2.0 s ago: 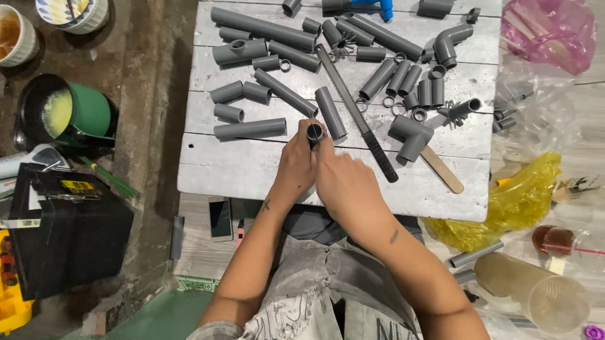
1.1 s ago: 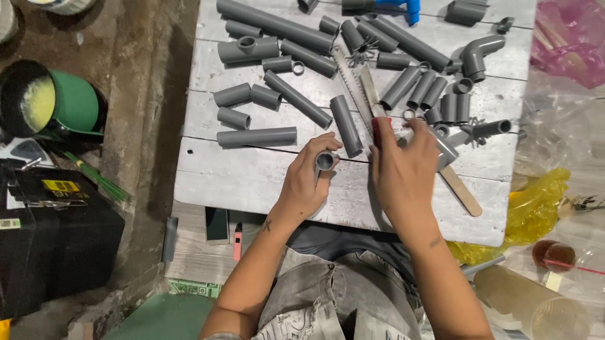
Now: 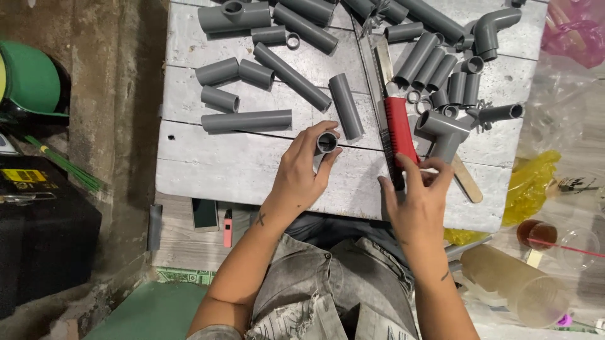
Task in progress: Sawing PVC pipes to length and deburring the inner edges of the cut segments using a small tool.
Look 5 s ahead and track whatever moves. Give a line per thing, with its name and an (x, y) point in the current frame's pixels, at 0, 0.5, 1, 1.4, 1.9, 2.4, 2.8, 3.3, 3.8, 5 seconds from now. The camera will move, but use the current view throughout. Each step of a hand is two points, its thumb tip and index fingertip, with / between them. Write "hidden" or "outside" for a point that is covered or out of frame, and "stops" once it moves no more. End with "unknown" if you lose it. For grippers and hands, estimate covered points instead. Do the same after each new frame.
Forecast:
long dark metal file: (376, 102) (388, 127) (413, 158) (339, 116) (323, 115) (322, 112) (323, 115) (325, 116) (338, 156) (316, 105)
left hand: (339, 148)/(335, 126) (341, 150)/(336, 125) (336, 153)/(336, 138) (336, 150)/(331, 134) (328, 153)/(333, 136) (340, 150)/(333, 134) (326, 152)/(332, 136) (324, 154)/(331, 135) (333, 150)/(328, 128) (335, 152)/(332, 137)
right hand: (386, 177)/(401, 156) (409, 202)/(413, 154) (451, 223)/(445, 220) (363, 208)/(360, 185) (352, 202)/(349, 189) (351, 204)/(347, 191) (355, 209)/(356, 211) (358, 217)/(357, 217) (367, 236)/(364, 236) (349, 189)/(348, 187)

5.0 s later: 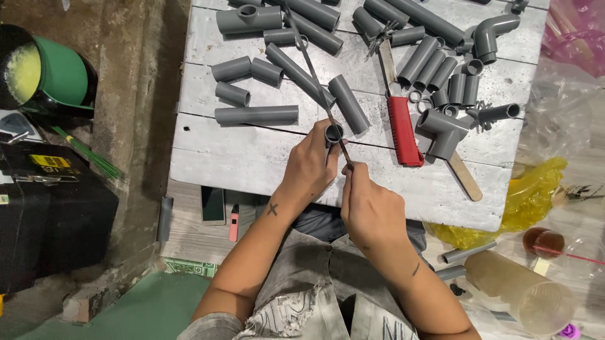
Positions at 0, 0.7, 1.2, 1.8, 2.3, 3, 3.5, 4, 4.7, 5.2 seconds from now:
long dark metal file: (322, 98) (322, 93) (323, 98) (326, 112) (326, 115) (325, 114) (325, 111) (325, 108) (323, 98) (322, 96)
right hand: (351, 178)/(350, 177) (349, 178)/(348, 178) (351, 184)/(350, 182) (360, 200)/(359, 196) (363, 204)/(359, 201) (363, 198)/(357, 199) (360, 201)/(351, 195) (357, 201)/(346, 184) (348, 197)/(345, 173) (344, 197)/(343, 173)

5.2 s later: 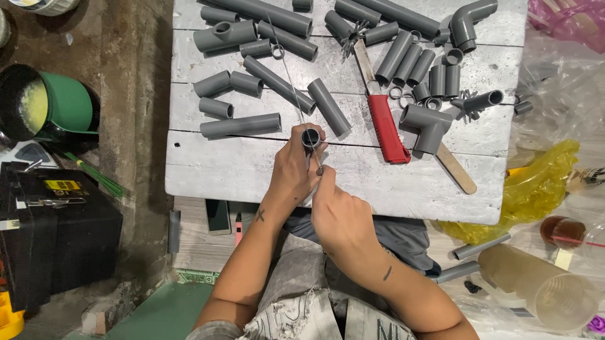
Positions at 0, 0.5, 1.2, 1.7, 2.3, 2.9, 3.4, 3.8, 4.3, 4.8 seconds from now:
short gray PVC pipe: (310, 141) (311, 139) (311, 140) (312, 136) (313, 137) (313, 138) (313, 137) (325, 144) (316, 146) (315, 141)
long dark metal file: (298, 102) (303, 119) (300, 108) (309, 124) (300, 105) (313, 134) (305, 107) (309, 95) (301, 99) (294, 92)
left hand: (324, 145)/(319, 137) (320, 145)/(317, 136) (321, 143)/(319, 141) (320, 140)/(316, 138) (321, 145)/(315, 136) (319, 146)/(314, 138) (317, 146)/(314, 136) (320, 148)/(324, 138) (331, 150)/(325, 139) (340, 138)/(342, 135)
right hand: (329, 200)/(327, 176) (339, 206)/(331, 196) (334, 204)/(333, 190) (337, 213)/(336, 194) (330, 195)/(330, 188) (343, 224)/(344, 215) (331, 197)/(334, 184) (337, 195)/(343, 188) (331, 184)/(337, 189) (325, 176)/(333, 178)

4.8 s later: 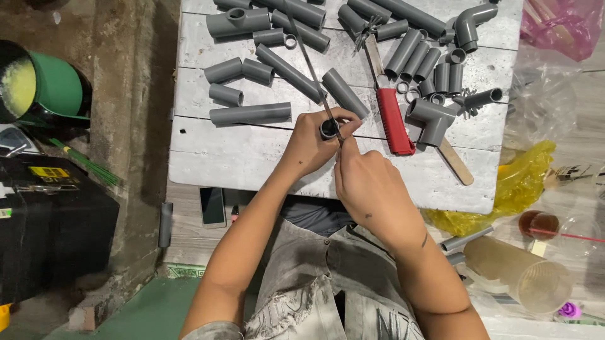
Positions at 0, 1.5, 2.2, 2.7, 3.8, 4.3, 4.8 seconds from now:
long dark metal file: (315, 79) (319, 96) (325, 109) (323, 107) (325, 112) (313, 87) (328, 122)
left hand: (354, 127)/(356, 125) (347, 115)/(362, 112) (338, 126)/(352, 133) (337, 126)/(351, 134) (337, 126)/(350, 135) (339, 126)/(349, 135) (333, 128)/(347, 134)
right hand: (343, 162)/(349, 165) (348, 174)/(353, 177) (353, 186)/(359, 192) (347, 182)/(356, 189) (351, 191)/(353, 188) (347, 171)/(350, 167) (362, 208)/(362, 200)

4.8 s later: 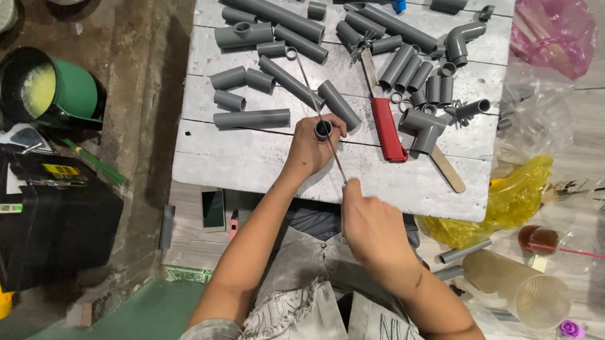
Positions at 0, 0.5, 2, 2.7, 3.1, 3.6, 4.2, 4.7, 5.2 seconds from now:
short gray PVC pipe: (323, 130) (321, 141) (317, 149) (312, 143) (323, 129) (327, 125) (335, 124) (336, 122) (325, 103)
long dark metal file: (323, 126) (317, 127) (309, 137) (314, 121) (328, 97) (334, 92) (340, 81) (369, 53) (354, 52)
left hand: (330, 134)/(343, 139) (331, 138)/(344, 146) (345, 125)/(327, 145) (329, 117)/(313, 142) (327, 126)/(314, 138) (328, 120)/(324, 130) (339, 122)/(333, 133) (336, 126)/(336, 115) (319, 90)/(309, 109)
right hand: (354, 207)/(355, 201) (347, 202)/(348, 192) (338, 199)/(338, 191) (326, 196)/(325, 190) (336, 175)/(331, 187) (343, 166)/(339, 179) (350, 159)/(344, 179) (371, 141)/(354, 158) (356, 135)/(341, 155)

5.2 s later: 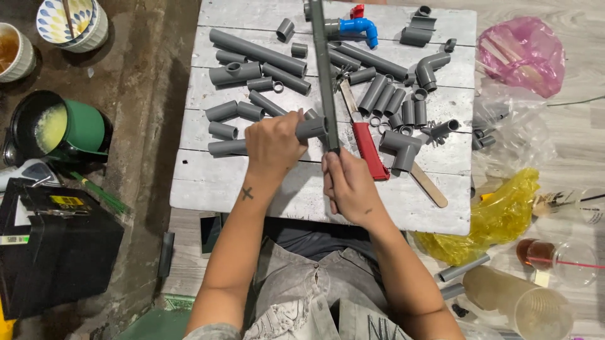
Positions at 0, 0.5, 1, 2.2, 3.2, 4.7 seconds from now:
short gray PVC pipe: (307, 129) (301, 118) (273, 83) (279, 139) (295, 150) (298, 156)
long dark metal file: (326, 85) (319, 83) (296, 96) (374, 78) (404, 80) (344, 85)
left hand: (301, 118)/(294, 135) (289, 99)/(289, 123) (262, 82)/(262, 95) (294, 111)/(281, 143) (301, 136)/(289, 163) (321, 149)/(309, 156)
right hand: (334, 156)/(322, 175) (325, 151)/(314, 170) (306, 163)/(296, 182) (364, 157)/(336, 152) (358, 140)/(351, 125) (363, 163)/(355, 172)

